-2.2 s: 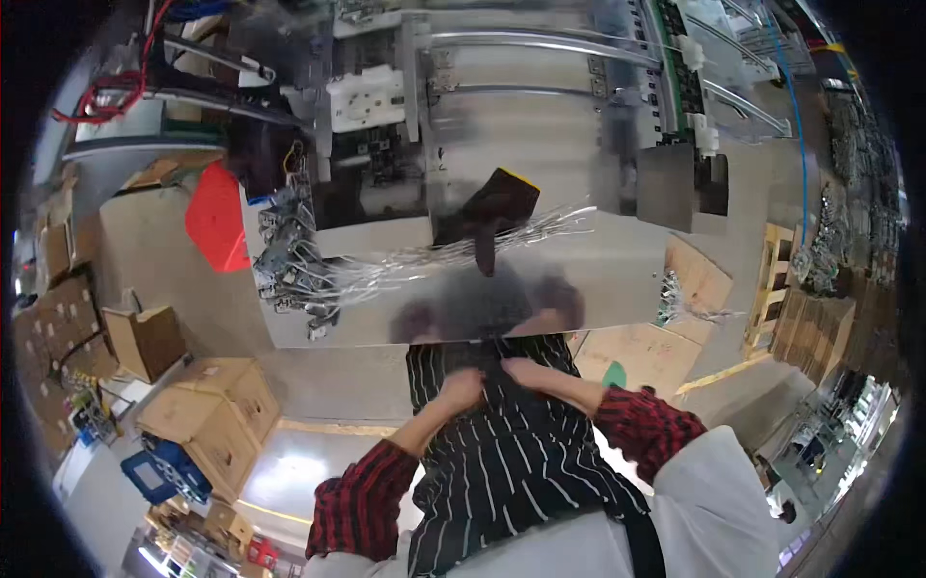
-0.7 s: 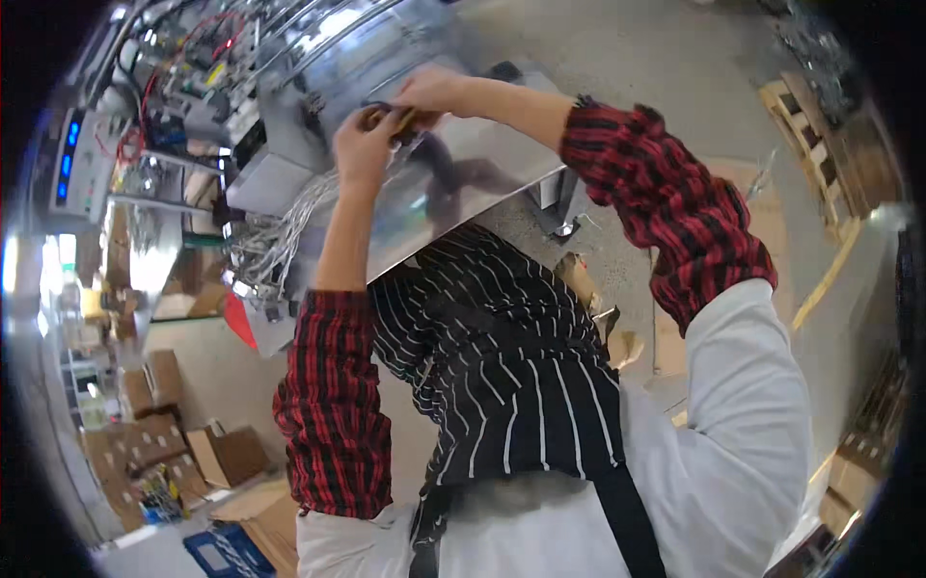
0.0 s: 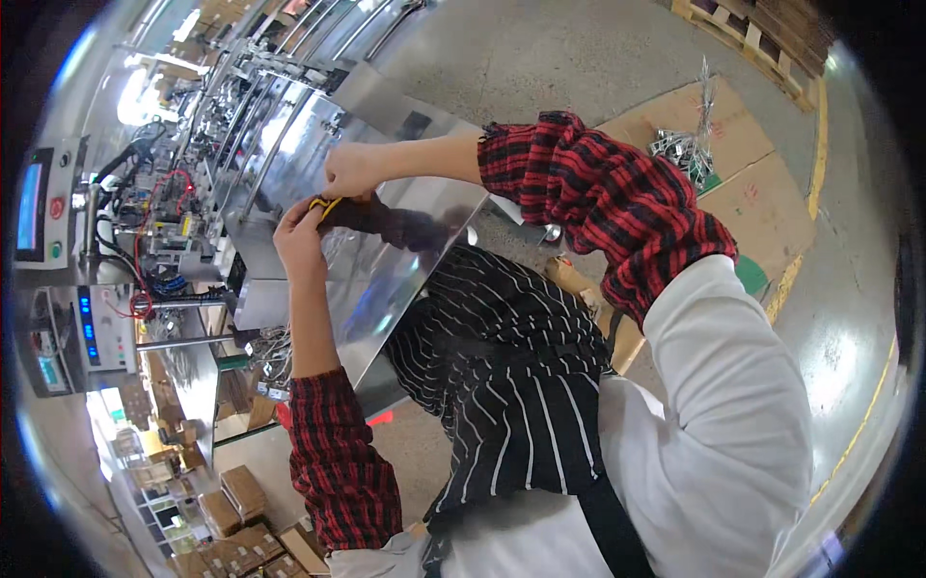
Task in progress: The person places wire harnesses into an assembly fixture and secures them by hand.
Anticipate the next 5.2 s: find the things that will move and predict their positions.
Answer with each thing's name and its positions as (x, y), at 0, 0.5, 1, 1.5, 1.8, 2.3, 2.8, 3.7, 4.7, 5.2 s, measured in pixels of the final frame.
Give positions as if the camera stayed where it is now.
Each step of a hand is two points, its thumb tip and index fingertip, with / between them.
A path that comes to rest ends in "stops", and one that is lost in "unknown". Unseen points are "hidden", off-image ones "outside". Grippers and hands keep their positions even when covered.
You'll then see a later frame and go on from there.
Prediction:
dark knit glove with yellow cuff: (362, 217) (365, 208) (389, 198) (375, 206) (345, 207) (370, 185) hidden hidden hidden hidden
silver wire harness with metal head: hidden hidden hidden hidden hidden hidden (373, 304) (205, 445) (275, 283) (282, 305)
left hand: (315, 205)/(314, 195) (311, 214)/(310, 203) (327, 173)/(325, 171) (380, 225)/(373, 218) (337, 244)/(326, 237) (370, 237)/(355, 239) (377, 311)/(378, 305) (198, 476)/(183, 481) (291, 336)/(275, 325) (294, 327)/(268, 314)
right hand: (326, 194)/(351, 196) (329, 179)/(338, 171) (342, 185)/(341, 186) (374, 202)/(364, 209) (270, 219)/(257, 255) (274, 183)/(238, 213) (257, 242)/(254, 266) (223, 392)/(187, 386) (342, 161)/(316, 165) (340, 245)/(327, 251)

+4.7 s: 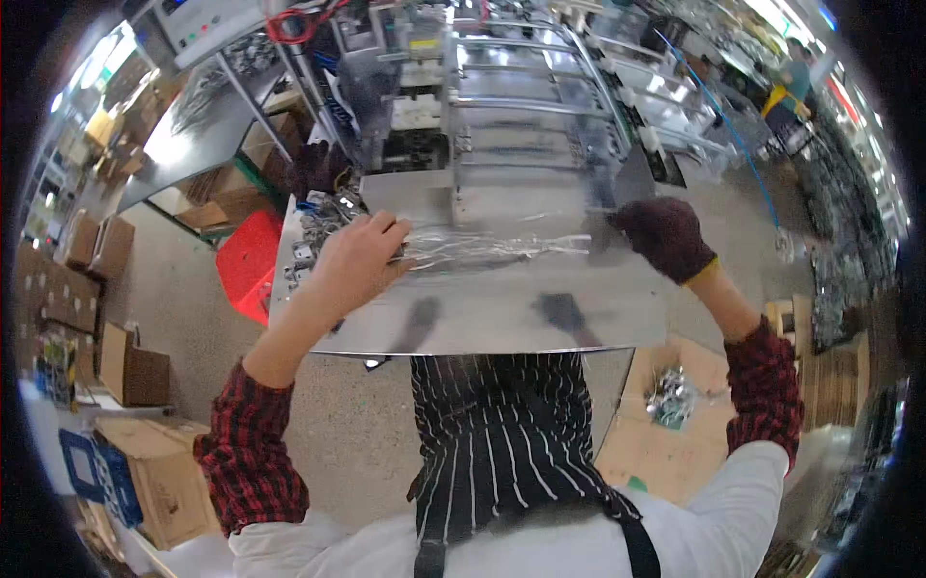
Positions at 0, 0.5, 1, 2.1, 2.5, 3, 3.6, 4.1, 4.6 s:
silver wire harness with metal head: (485, 236) (474, 263) (497, 233) (482, 122) (459, 121) (515, 123) (476, 108) (494, 72) (494, 72)
left hand: (405, 268)/(401, 239) (430, 273)/(419, 232) (465, 255)/(453, 221) (415, 133)/(417, 116) (414, 132)/(408, 116) (412, 129)/(403, 116) (404, 122)/(414, 109) (313, 246)/(313, 215) (315, 227)/(302, 201)
right hand: (623, 235)/(609, 211) (554, 278)/(536, 264) (566, 249)/(541, 226) (536, 137)/(525, 127) (483, 138)/(465, 131) (667, 151)/(657, 143) (512, 135)/(501, 119) (450, 259)/(425, 235) (385, 232)/(376, 208)

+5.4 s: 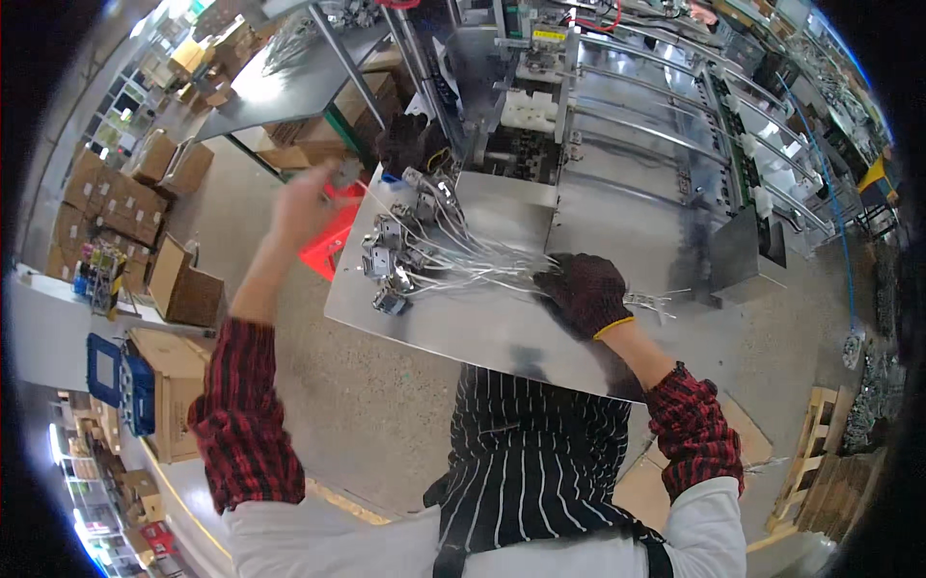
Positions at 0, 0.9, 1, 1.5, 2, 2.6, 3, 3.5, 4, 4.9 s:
silver wire harness with metal head: (412, 224) (545, 242) (571, 244) (609, 245) (582, 257) (598, 171) (593, 144) (625, 147) (616, 152) (626, 88)
left hand: (339, 185)/(323, 151) (501, 204)/(466, 187) (527, 233)/(494, 205) (553, 239)/(535, 206) (555, 248)/(546, 212) (522, 159)/(537, 121) (521, 125)/(526, 104) (515, 126)/(512, 104) (518, 123)/(516, 104) (376, 192)/(385, 171)
right hand: (544, 276)/(552, 251) (607, 295)/(609, 264) (651, 279)/(642, 258) (670, 300)/(658, 285) (636, 269)/(605, 249) (681, 204)/(672, 202) (654, 158)/(655, 166) (775, 212)/(769, 202) (781, 232)/(781, 226) (618, 221)/(606, 191)

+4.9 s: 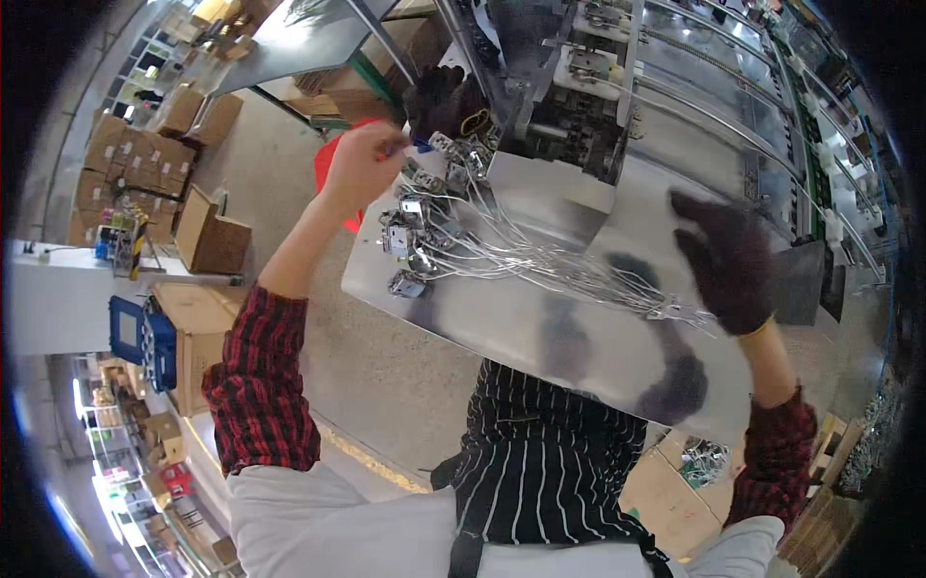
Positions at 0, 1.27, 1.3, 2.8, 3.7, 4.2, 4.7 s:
silver wire harness with metal head: hidden (343, 221) (417, 235) (686, 113) (737, 143) (713, 141) (667, 106)
left hand: (404, 159)/(415, 135) (294, 193)/(273, 169) (330, 220)/(311, 186) (588, 95)/(590, 71) (586, 98)/(574, 73) (580, 95)/(573, 71) (566, 87)/(588, 75)
right hand: (681, 232)/(674, 195) (603, 240)/(584, 213) (648, 247)/(629, 221) (756, 156)/(751, 165) (815, 220)/(808, 193) (841, 263)/(835, 246) (692, 158)/(680, 126)

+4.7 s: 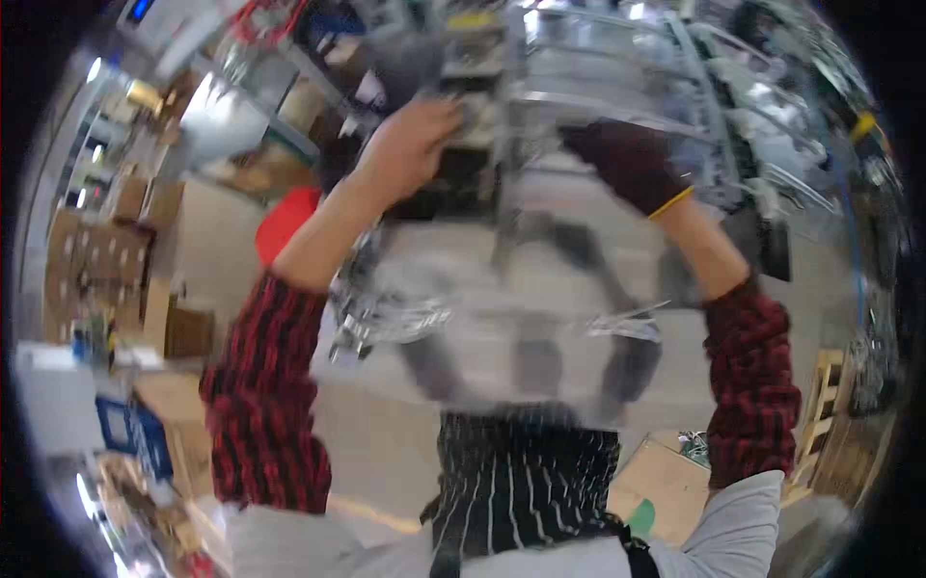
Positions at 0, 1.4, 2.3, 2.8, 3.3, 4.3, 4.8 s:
silver wire harness with metal head: (532, 129) (583, 80) stops
silver wire harness with metal head: hidden (201, 351) (360, 338) (564, 220) (540, 149) (581, 145) (581, 158)
left hand: (438, 138)/(457, 118) (153, 402)/(134, 392) (261, 341)/(241, 295) (466, 236)/(474, 181) (448, 146)/(460, 104) (473, 140)/(454, 112) (473, 139)/(452, 111)
right hand: (584, 166)/(563, 138) (420, 319)/(397, 295) (551, 311)/(530, 285) (656, 250)/(625, 214) (615, 175)/(579, 148) (725, 182)/(713, 161) (773, 217)/(766, 202)

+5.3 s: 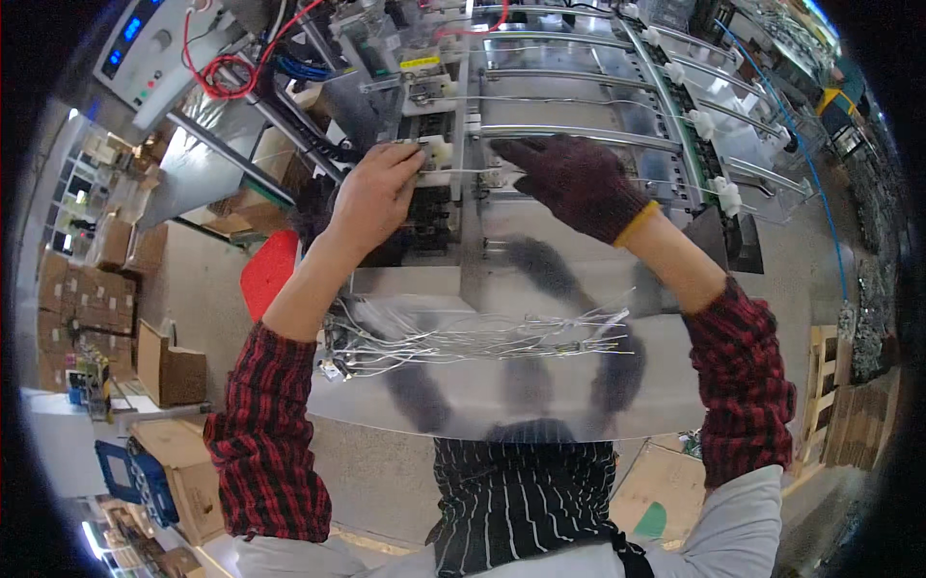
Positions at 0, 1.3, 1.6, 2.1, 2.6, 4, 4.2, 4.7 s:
silver wire harness with metal head: (499, 171) (548, 101) (548, 101) (548, 101) (548, 101) (548, 101) (548, 101) hidden
silver wire harness with metal head: hidden (287, 365) (274, 378) (475, 349) (506, 184) (530, 166) (556, 163) (513, 143)
left hand: (410, 178)/(420, 155) (222, 353)/(211, 343) (231, 359)/(210, 348) (413, 361)/(379, 316) (411, 214)/(414, 166) (410, 179)/(398, 159) (437, 166)/(436, 148) (359, 211)/(367, 192)
right hand: (535, 182)/(508, 149) (414, 357)/(388, 336) (441, 360)/(428, 347) (579, 360)/(556, 322) (625, 199)/(609, 186) (740, 209)/(738, 201) (726, 170)/(718, 147) (540, 182)/(517, 164)

